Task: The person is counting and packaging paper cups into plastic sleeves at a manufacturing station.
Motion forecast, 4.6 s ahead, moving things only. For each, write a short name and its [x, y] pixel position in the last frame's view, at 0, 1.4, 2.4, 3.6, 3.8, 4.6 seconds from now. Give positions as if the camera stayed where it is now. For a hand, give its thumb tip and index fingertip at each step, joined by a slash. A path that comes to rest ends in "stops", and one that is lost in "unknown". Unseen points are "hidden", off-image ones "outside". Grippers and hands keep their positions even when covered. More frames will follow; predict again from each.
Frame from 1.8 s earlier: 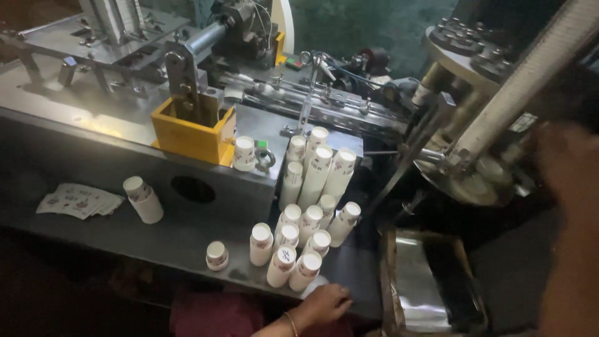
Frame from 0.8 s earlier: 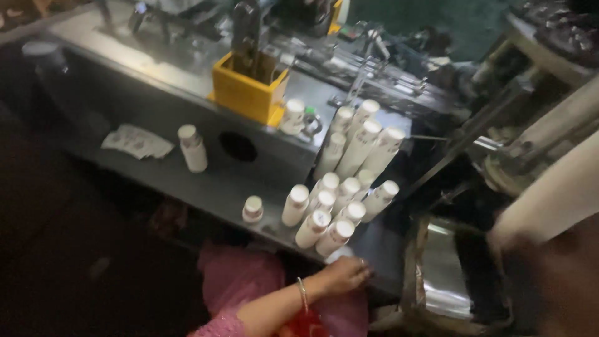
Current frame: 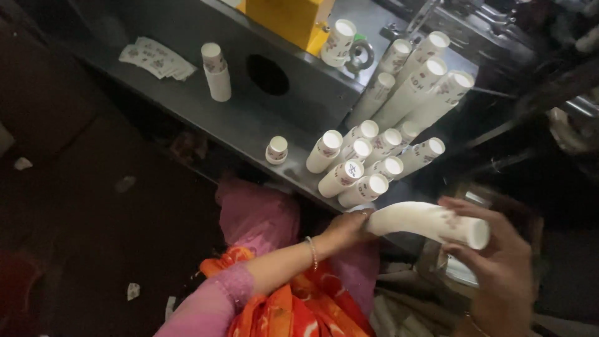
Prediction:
stack of white paper cups: [449, 225] [482, 242] [390, 209] [395, 200] stops
stack of white paper cups: [393, 219] [408, 207] [413, 182] stops
clear plastic sleeve: hidden hidden hidden hidden [468, 227] [452, 270]
left hand: [379, 236]/[373, 220] [375, 224]/[395, 216] [362, 226]/[381, 213] [361, 232]/[371, 223] [365, 236]/[374, 227] [384, 239]/[399, 228]
right hand: [450, 235]/[462, 208] [409, 242]/[429, 219] [399, 223]/[414, 201] [461, 231]/[456, 217] [469, 231]/[471, 224] [399, 240]/[390, 237]

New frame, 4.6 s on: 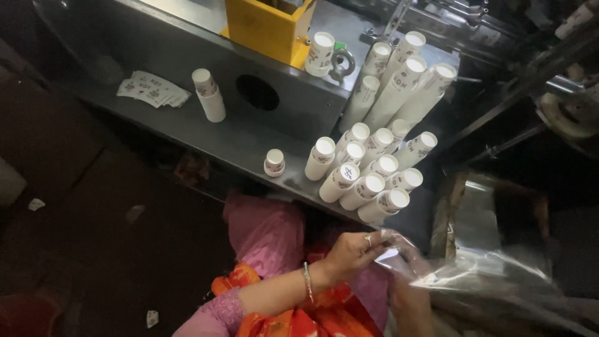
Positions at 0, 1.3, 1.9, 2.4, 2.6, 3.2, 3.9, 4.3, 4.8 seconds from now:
stack of white paper cups: [385, 206] [369, 248] [367, 290] hidden hidden hidden hidden hidden hidden
clear plastic sleeve: [449, 271] [369, 248] [368, 288] hidden hidden hidden hidden hidden hidden
clear plastic sleeve: hidden hidden hidden hidden hidden [439, 242] [367, 255] [387, 271] [389, 278]
left hand: [378, 247]/[391, 234] [348, 233]/[349, 226] [385, 286]/[390, 254] [345, 229]/[341, 226] [334, 215]/[330, 214] [389, 238]/[388, 233] [343, 213]/[348, 219] [369, 243]/[362, 246] [361, 259]/[381, 253]
right hand: [395, 247]/[387, 245] [377, 233]/[386, 221] [415, 241]/[421, 237] [442, 273]/[441, 270] [461, 216]/[462, 213] [455, 256]/[447, 251] [404, 270]/[409, 266] [402, 218]/[409, 213] [406, 227]/[412, 217]

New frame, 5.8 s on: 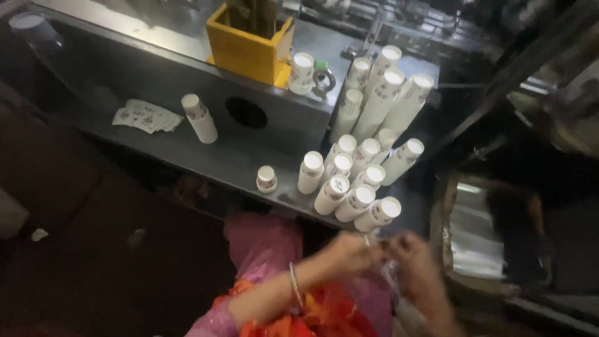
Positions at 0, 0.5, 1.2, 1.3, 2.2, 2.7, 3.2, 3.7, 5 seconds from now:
stack of white paper cups: [378, 214] [372, 246] [368, 298] [363, 300] hidden hidden hidden hidden hidden
stack of white paper cups: [402, 161] [402, 161] [402, 161] [402, 161] [397, 176] [378, 215] [378, 215] [378, 215] [363, 275]
clear plastic sleeve: [395, 286] [375, 240] [370, 295] [363, 300] hidden hidden hidden hidden hidden
clear plastic sleeve: hidden hidden hidden hidden hidden [354, 282] [369, 282] [378, 280] [360, 278]
left hand: [381, 254]/[377, 252] [348, 240]/[350, 237] [381, 286]/[387, 271] [384, 281]/[384, 274] [358, 254]/[356, 253] [372, 252]/[366, 250] [356, 241]/[361, 235] [361, 241]/[366, 231] [365, 228]/[367, 223]
right hand: [389, 243]/[384, 245] [374, 227]/[375, 218] [409, 244]/[413, 243] [387, 291]/[388, 278] [407, 175]/[416, 163] [383, 263]/[387, 248] [388, 279]/[382, 276] [388, 257]/[380, 262] [385, 231]/[384, 229]

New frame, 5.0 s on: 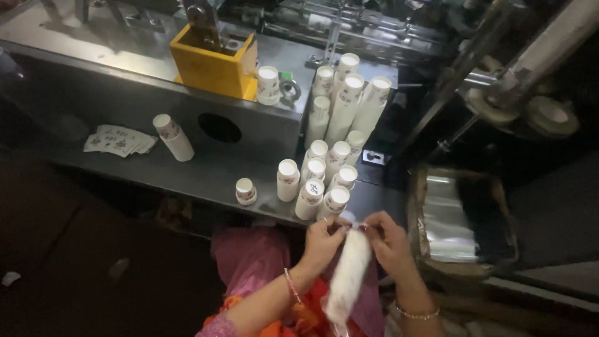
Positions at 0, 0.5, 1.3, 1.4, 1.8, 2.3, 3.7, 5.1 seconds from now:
stack of white paper cups: [348, 274] [350, 296] hidden hidden hidden hidden hidden hidden
stack of white paper cups: [343, 180] [343, 180] [343, 180] [343, 180] [343, 180] [343, 184] [357, 222] [348, 306]
clear plastic sleeve: [347, 278] [350, 297] hidden hidden hidden hidden hidden hidden
clear plastic sleeve: hidden hidden hidden [442, 228] [382, 275] [368, 267] [369, 289] [348, 306]
left hand: [347, 229]/[349, 223] [374, 282]/[370, 272] [355, 254]/[357, 253] [356, 247]/[360, 248] [361, 251]/[367, 244] [349, 259]/[337, 260] [365, 296]/[365, 287] [372, 294]/[362, 282]
right hand: [367, 229]/[365, 228] [367, 295]/[370, 269] [451, 223]/[447, 208] [443, 219]/[441, 213] [391, 266]/[390, 270] [346, 190]/[350, 177] [362, 249]/[364, 253] [365, 306]/[373, 292]

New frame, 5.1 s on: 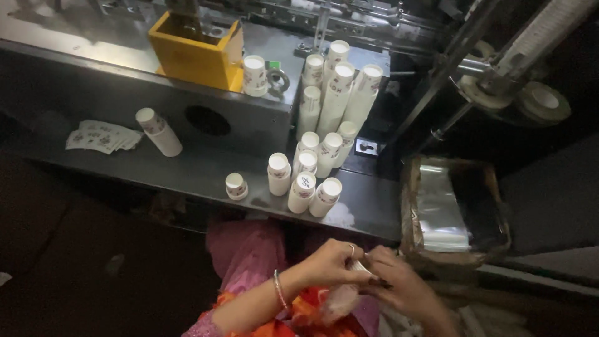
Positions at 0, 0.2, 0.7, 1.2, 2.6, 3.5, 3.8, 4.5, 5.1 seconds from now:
stack of white paper cups: [328, 154] [328, 154] [328, 154] [328, 154] [328, 154] [328, 154] [348, 216] [342, 284] hidden
clear plastic sleeve: hidden hidden hidden [388, 258] [352, 263] [354, 252] [352, 217] [350, 278] hidden
left hand: [368, 280]/[358, 269] [358, 252]/[359, 247] [341, 239]/[339, 238] [369, 236]/[373, 237] [347, 257]/[358, 234] [346, 237]/[350, 233] [325, 224]/[327, 219] [363, 268]/[368, 255] [342, 251]/[343, 247]
right hand: [362, 292]/[369, 278] [405, 297]/[411, 290] [427, 206]/[422, 192] [394, 251]/[393, 252] [350, 261]/[348, 243] [375, 202]/[376, 207] [359, 208]/[361, 197] [386, 233]/[386, 235] [436, 268]/[434, 266]

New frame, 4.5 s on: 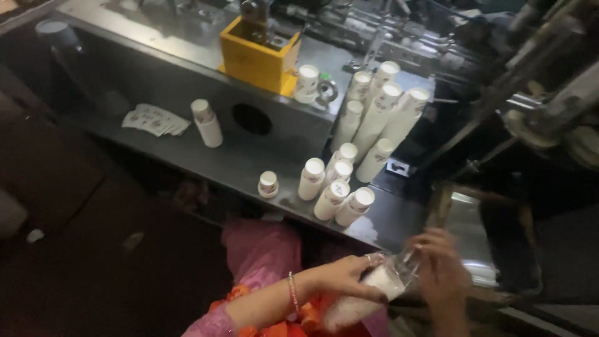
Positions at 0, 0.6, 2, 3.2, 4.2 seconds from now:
stack of white paper cups: [375, 160] [375, 160] [375, 160] [367, 219] [366, 222]
clear plastic sleeve: hidden hidden [386, 285] [363, 295] [375, 291]
left hand: [383, 284]/[388, 272] [361, 265]/[362, 261] [357, 245]/[364, 245] [352, 275]/[351, 271] [363, 267]/[368, 268]
right hand: [411, 251]/[411, 253] [452, 297]/[450, 296] [393, 278]/[397, 277] [376, 225]/[388, 217] [380, 286]/[383, 286]

